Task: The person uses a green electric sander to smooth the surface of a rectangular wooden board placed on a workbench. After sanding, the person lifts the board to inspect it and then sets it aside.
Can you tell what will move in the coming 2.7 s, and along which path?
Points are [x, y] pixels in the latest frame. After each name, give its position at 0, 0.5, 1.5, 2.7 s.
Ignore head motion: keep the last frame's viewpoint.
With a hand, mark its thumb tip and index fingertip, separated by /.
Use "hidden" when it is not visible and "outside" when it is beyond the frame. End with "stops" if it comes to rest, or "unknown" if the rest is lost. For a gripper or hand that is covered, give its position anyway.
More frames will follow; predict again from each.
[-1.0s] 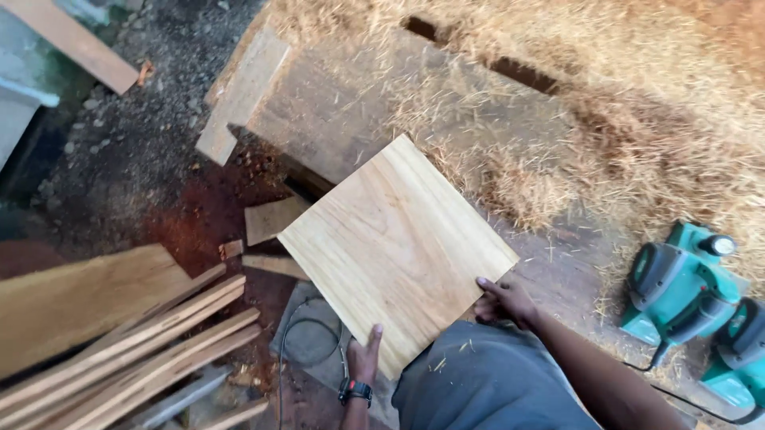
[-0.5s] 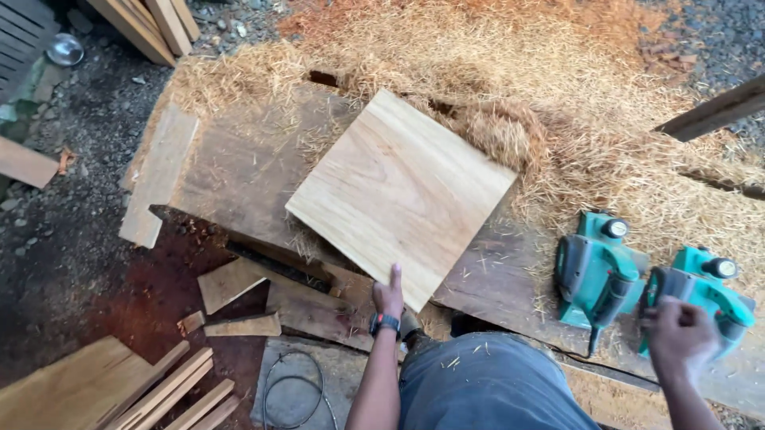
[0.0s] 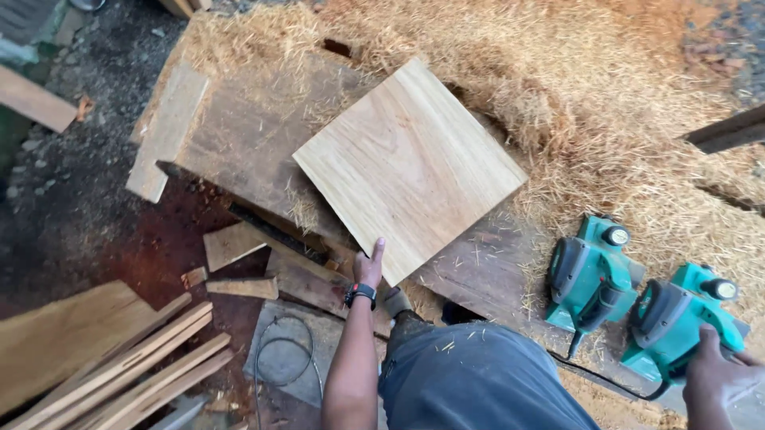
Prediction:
square light wooden board: [410, 170] [368, 204] [370, 193] [370, 193]
green electric sander (planer): [681, 328] [682, 377] [523, 320] [426, 301]
left hand: [383, 235]/[372, 256] [365, 255]/[357, 280] [290, 374]/[298, 390] [296, 369]/[301, 378]
right hand: [709, 320]/[741, 351] [684, 352]/[687, 340] [505, 348]/[512, 380] [391, 318]/[408, 319]

